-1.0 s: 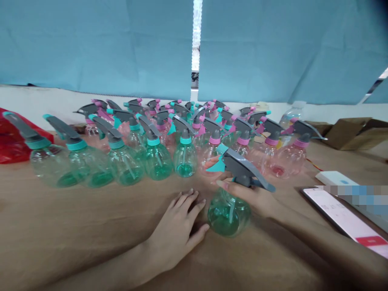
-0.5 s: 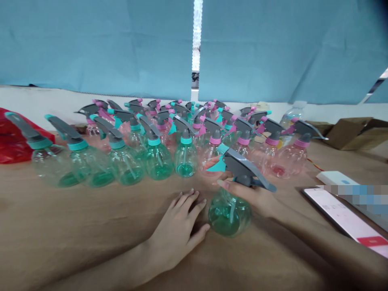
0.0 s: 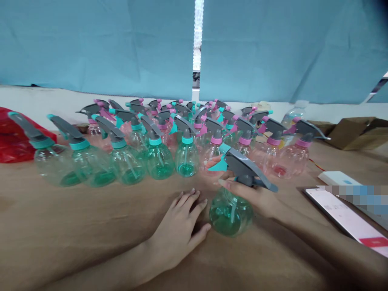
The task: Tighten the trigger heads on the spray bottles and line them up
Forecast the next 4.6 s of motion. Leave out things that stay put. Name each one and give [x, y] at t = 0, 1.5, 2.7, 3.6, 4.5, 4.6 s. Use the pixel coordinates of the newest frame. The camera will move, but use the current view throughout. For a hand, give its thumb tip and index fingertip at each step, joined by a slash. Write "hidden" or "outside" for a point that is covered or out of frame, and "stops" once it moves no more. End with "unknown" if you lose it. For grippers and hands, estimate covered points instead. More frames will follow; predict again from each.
right hand: [220, 183]/[212, 163] [223, 181]/[216, 169] [222, 182]/[214, 159] [230, 185]/[223, 187] [222, 180]/[215, 162] [222, 181]/[216, 161]

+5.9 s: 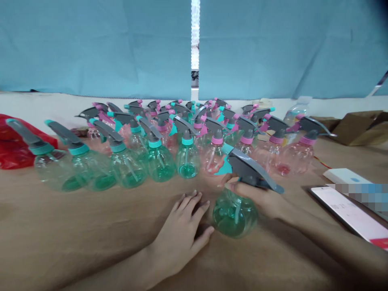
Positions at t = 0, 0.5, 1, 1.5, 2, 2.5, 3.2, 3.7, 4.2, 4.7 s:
green spray bottle with grey trigger head: [237, 202] [238, 203] [237, 200] [222, 204] [149, 229] outside [0, 192] [19, 181] [14, 172] [14, 172]
green spray bottle with grey trigger head: [52, 163] [52, 163] [52, 163] [52, 163] [52, 163] [52, 163] [52, 163] [52, 177] [27, 198] [60, 249]
right hand: [229, 186]/[219, 176] [231, 187]/[225, 186] [223, 181]/[214, 164] [212, 185]/[207, 179] [123, 214]/[124, 178] outside outside/[18, 131] [22, 153]/[21, 138] outside outside

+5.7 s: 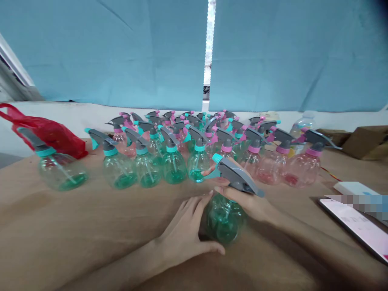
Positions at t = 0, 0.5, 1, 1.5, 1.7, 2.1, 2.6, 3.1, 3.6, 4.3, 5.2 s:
green spray bottle with grey trigger head: [227, 209] [229, 208] [232, 208] stops
left hand: [224, 256]/[216, 196] [224, 249]/[215, 200] [222, 244]/[215, 206] [222, 243]/[215, 206] [222, 243]/[214, 206] [222, 242]/[214, 206] [222, 243]/[215, 205] [221, 242]/[216, 206] [221, 242]/[214, 206] [219, 238]/[216, 208] [218, 236]/[216, 207]

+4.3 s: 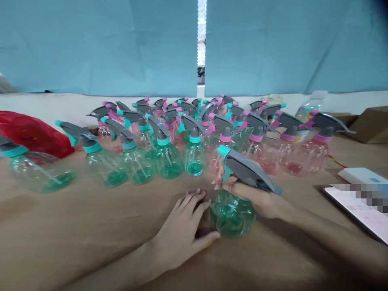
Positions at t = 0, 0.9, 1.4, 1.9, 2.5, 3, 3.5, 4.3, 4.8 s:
right hand: [226, 189]/[221, 184] [218, 184]/[206, 161] [220, 182]/[208, 172] [221, 184]/[208, 160] [228, 188]/[221, 182] [228, 190]/[214, 177] [223, 186]/[210, 161] [216, 183]/[209, 182] [217, 183]/[211, 183]

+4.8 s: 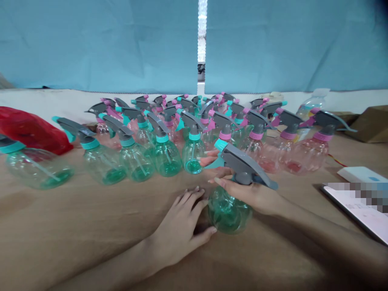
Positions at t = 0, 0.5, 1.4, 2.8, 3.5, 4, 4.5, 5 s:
green spray bottle with grey trigger head: [232, 199] [232, 199] [233, 199] [232, 198] [232, 199] [235, 199] [232, 198] [222, 197]
left hand: [214, 230]/[212, 202] [214, 231]/[211, 203] [215, 231]/[212, 203] [214, 231]/[210, 203] [214, 232]/[210, 204] [214, 229]/[212, 203] [213, 229]/[211, 200] [212, 230]/[207, 191]
right hand: [215, 181]/[210, 181] [217, 181]/[211, 178] [225, 184]/[215, 171] [219, 180]/[208, 154] [220, 180]/[209, 154] [228, 182]/[221, 173] [220, 180]/[212, 172] [210, 176]/[205, 160]

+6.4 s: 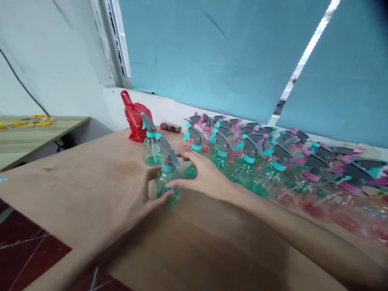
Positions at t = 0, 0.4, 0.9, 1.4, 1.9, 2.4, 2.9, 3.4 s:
green spray bottle with grey trigger head: [168, 178] [166, 160] [171, 154] [174, 148] stops
green spray bottle with grey trigger head: [193, 154] [193, 154] [193, 157] [193, 157] [199, 186] [259, 220] [317, 234] [325, 231]
right hand: [172, 185]/[176, 156] [196, 137]/[197, 128] [196, 136]/[197, 127] [193, 136]/[192, 129] [198, 161]/[196, 151] [300, 235]/[288, 201] [347, 218]/[342, 202] [343, 217]/[332, 197]

